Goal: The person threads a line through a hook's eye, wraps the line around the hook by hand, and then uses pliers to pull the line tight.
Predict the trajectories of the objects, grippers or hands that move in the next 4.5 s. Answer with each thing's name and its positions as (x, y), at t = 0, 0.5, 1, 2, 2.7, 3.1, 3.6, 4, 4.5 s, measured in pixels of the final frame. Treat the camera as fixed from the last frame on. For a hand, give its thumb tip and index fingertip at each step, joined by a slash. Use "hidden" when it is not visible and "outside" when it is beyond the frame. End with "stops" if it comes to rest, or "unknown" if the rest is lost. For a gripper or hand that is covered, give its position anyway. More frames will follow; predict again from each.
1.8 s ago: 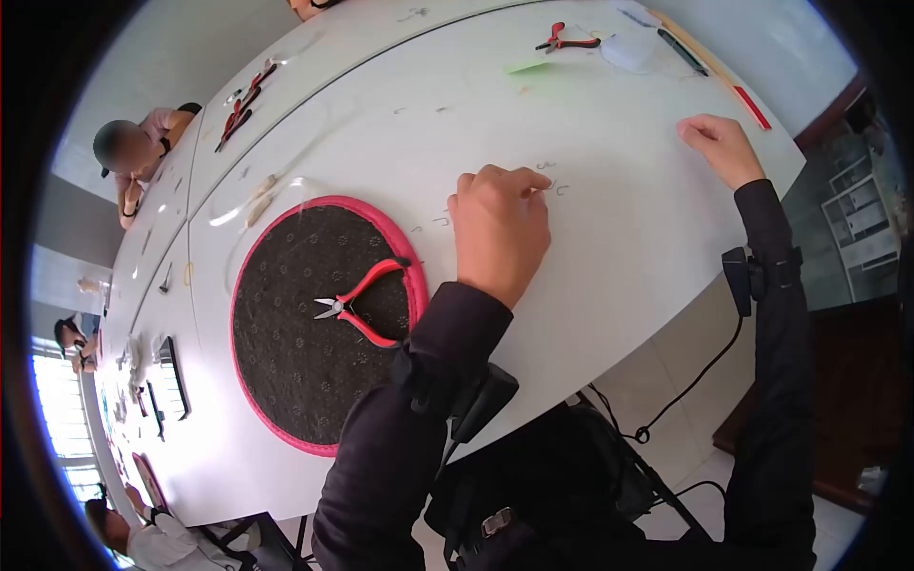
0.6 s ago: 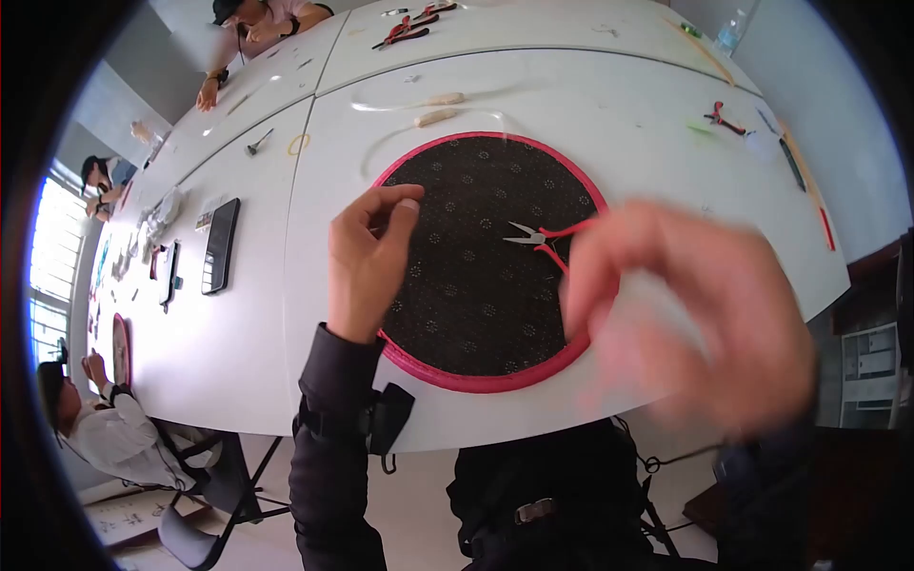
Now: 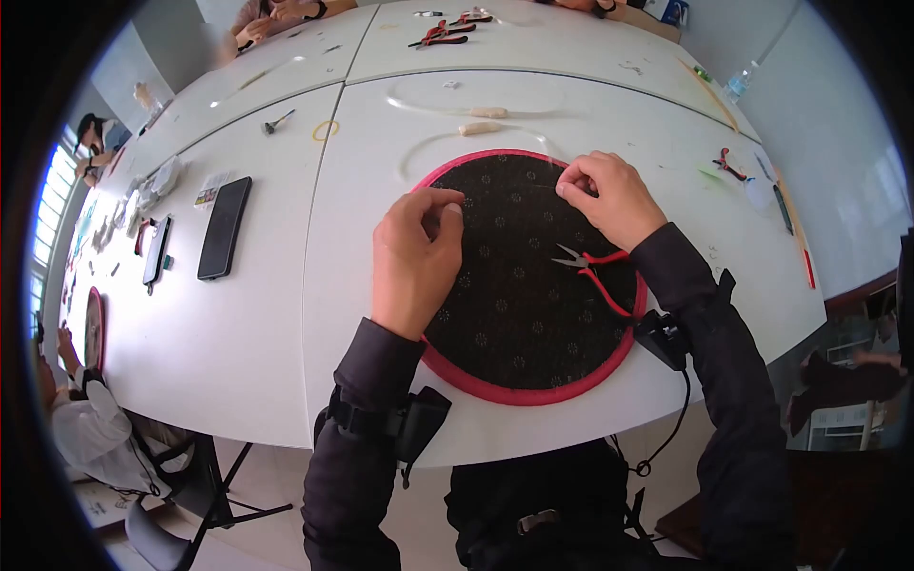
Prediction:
thin clear fishing line: (511, 191) (544, 224) (551, 202) (561, 210) (656, 180) (662, 289) (651, 275) (716, 213) hidden
left hand: (453, 208)/(455, 204) (517, 198)/(524, 208) (504, 189)/(506, 193) (549, 213)/(550, 213) (484, 168)/(486, 189) (664, 275)/(654, 286) (658, 299)/(648, 317) (659, 244)/(652, 227) (659, 244)/(657, 235)
right hand: (563, 188)/(573, 186) (569, 234)/(580, 229) (599, 213)/(609, 217) (578, 212)/(573, 218) (792, 202)/(774, 199) (669, 309)/(667, 312) (676, 286)/(668, 269) (772, 201)/(752, 194) (710, 184)/(698, 187)

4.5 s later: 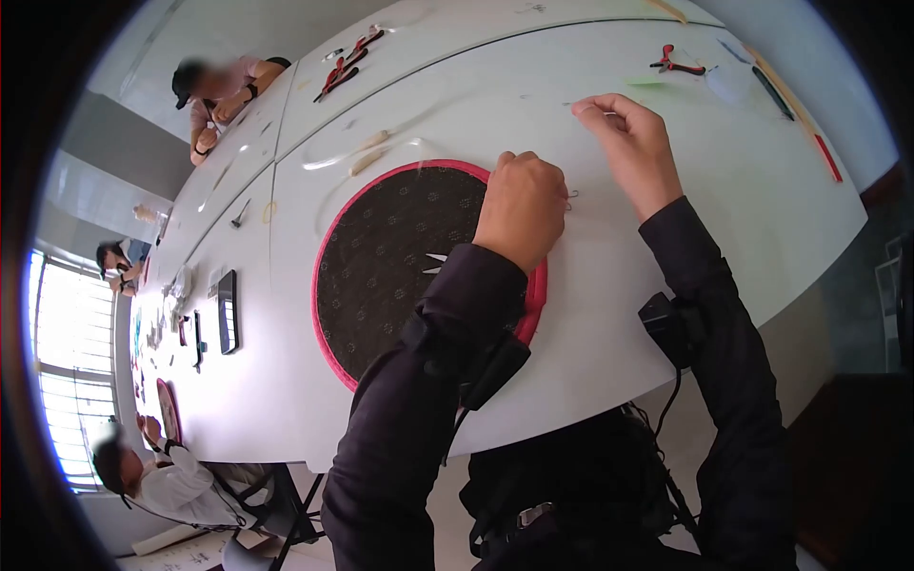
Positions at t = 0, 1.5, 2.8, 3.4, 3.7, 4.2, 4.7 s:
thin clear fishing line: hidden hidden hidden hidden (533, 150) (422, 196) (423, 206)
small metal fishing hook: hidden hidden hidden hidden (523, 153) (434, 197) (420, 209)
left hand: (558, 204)/(555, 194) (533, 198)/(532, 197) (542, 207)/(535, 204) (544, 204)/(537, 202) (510, 154)/(512, 162) (412, 204)/(426, 205) (409, 205)/(424, 207)
right hand: (580, 105)/(580, 114) (566, 152)/(571, 153) (564, 151)/(571, 153) (562, 154)/(568, 155) (545, 142)/(544, 150) (428, 193)/(433, 206) (430, 210)/(438, 217)

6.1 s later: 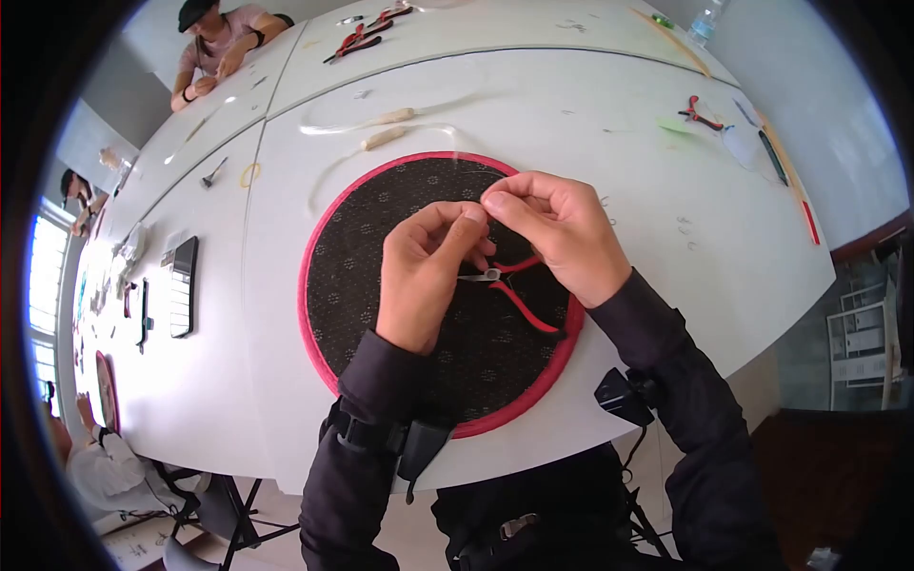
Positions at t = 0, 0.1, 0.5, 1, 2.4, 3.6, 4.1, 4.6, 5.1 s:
thin clear fishing line: (483, 204) (482, 204) (480, 202) (477, 201) (479, 208) (471, 237) stops
small metal fishing hook: (483, 211) hidden hidden hidden (478, 207) (471, 238) stops
left hand: (474, 212)/(487, 218) (476, 213)/(494, 222) (471, 214)/(491, 221) (473, 206)/(491, 217) (465, 208)/(475, 206) (463, 247)/(462, 250) stops
right hand: (495, 198)/(483, 199) (496, 198)/(487, 202) (491, 204)/(479, 206) (492, 199)/(477, 201) (486, 213)/(480, 243) (486, 240)/(485, 231) (484, 241)/(488, 236) (481, 243)/(484, 242) (485, 239)/(482, 228)

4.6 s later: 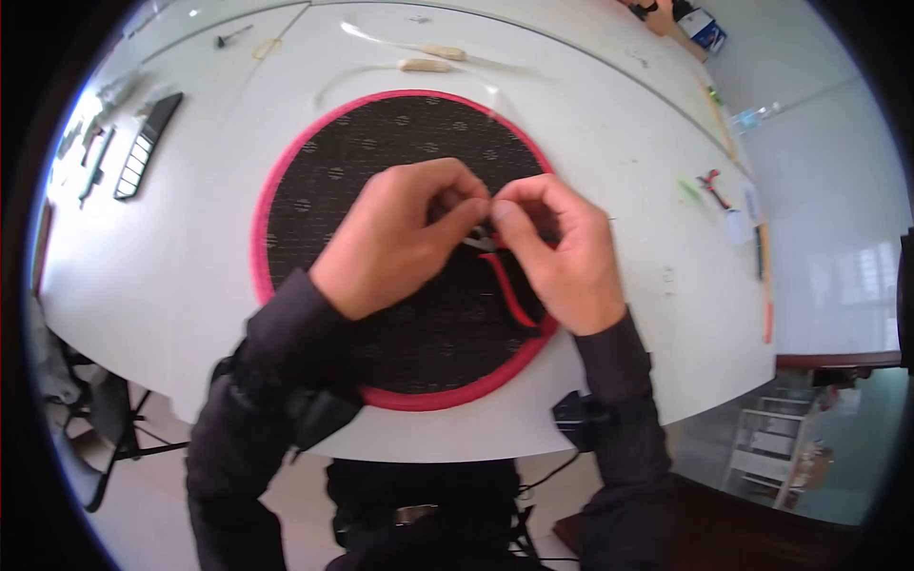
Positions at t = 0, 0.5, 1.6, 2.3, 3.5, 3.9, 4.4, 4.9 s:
thin clear fishing line: (495, 197) (493, 197) (502, 199) (494, 200) (466, 133) (539, 134) (526, 200) (515, 155)
small metal fishing hook: (493, 197) (492, 197) (500, 203) (491, 200) hidden hidden hidden (492, 159)
left hand: (480, 206)/(475, 211) (481, 201)/(475, 204) (484, 206)/(484, 194) (482, 199)/(474, 200) (396, 94)/(419, 109) (447, 138)/(456, 155) (505, 216)/(502, 220) (471, 162)/(484, 167)
right hand: (501, 207)/(502, 208) (507, 205)/(506, 194) (511, 199)/(510, 203) (509, 197)/(506, 202) (584, 156)/(547, 155) (636, 162)/(614, 132) (562, 187)/(541, 174) (579, 169)/(566, 135)

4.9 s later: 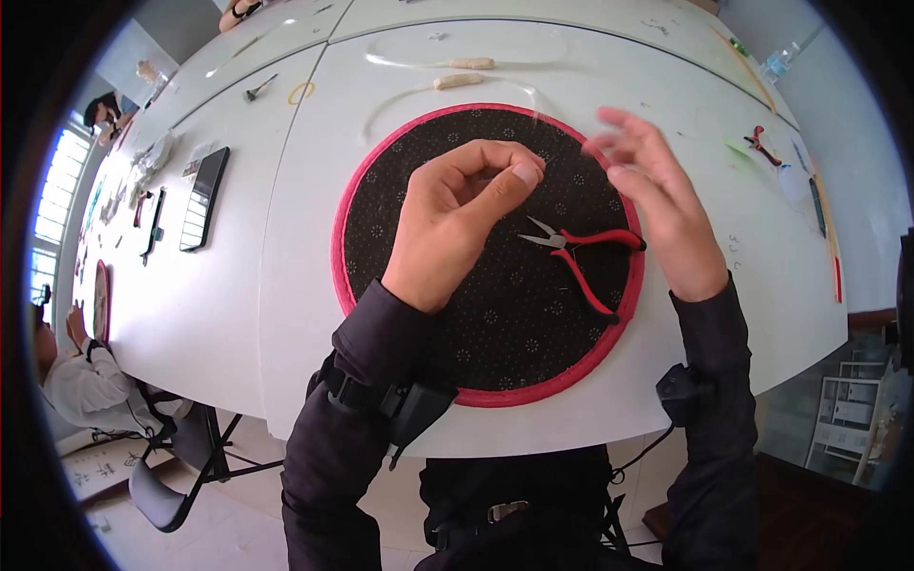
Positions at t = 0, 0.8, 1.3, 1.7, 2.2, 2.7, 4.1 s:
thin clear fishing line: (564, 156) (575, 161) (562, 201) (558, 201) (562, 201) (557, 190) (567, 189)
small metal fishing hook: (544, 164) hidden hidden hidden hidden (554, 193) (547, 191)
left hand: (525, 171)/(539, 172) (523, 175)/(536, 183) (548, 199)/(550, 200) (547, 192)/(549, 192) (545, 217)/(549, 208) (539, 204)/(537, 194) (532, 197)/(520, 190)
right hand: (626, 158)/(606, 126) (641, 144)/(613, 154) (570, 210)/(565, 214) (562, 213)/(560, 219) (571, 212)/(569, 224) (572, 189)/(565, 192) (588, 185)/(591, 200)

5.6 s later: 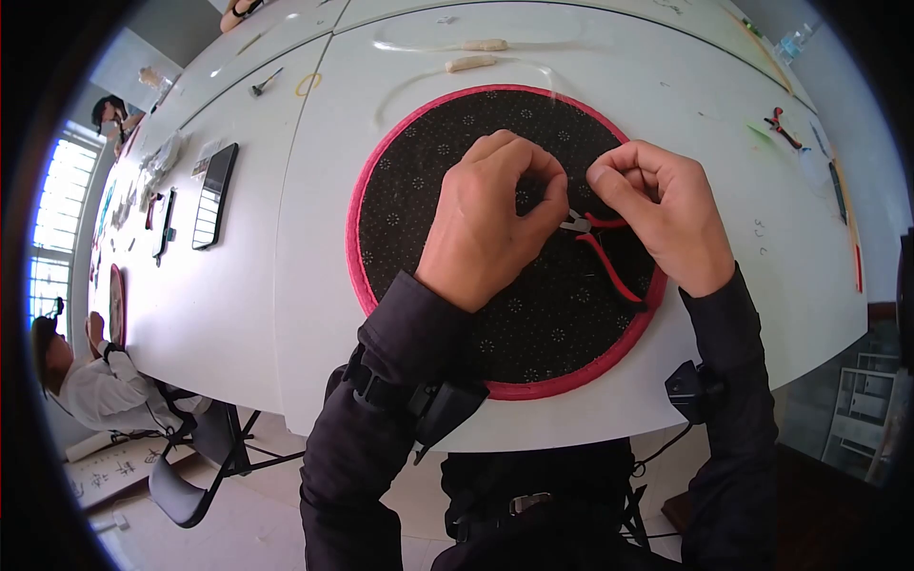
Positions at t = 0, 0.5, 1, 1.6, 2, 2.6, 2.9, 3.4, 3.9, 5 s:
small metal fishing hook: (570, 177) (575, 178) (576, 176) (584, 181) (579, 180) (575, 173) (562, 170) (584, 186) (580, 171) (594, 185)
left hand: (555, 186)/(546, 176) (560, 189)/(552, 177) (558, 185)/(553, 174) (568, 191)/(564, 175) (562, 188)/(557, 177) (565, 180)/(559, 176) (552, 169)/(546, 168) (570, 204)/(568, 192) (569, 177)/(561, 169) (579, 193)/(574, 185)

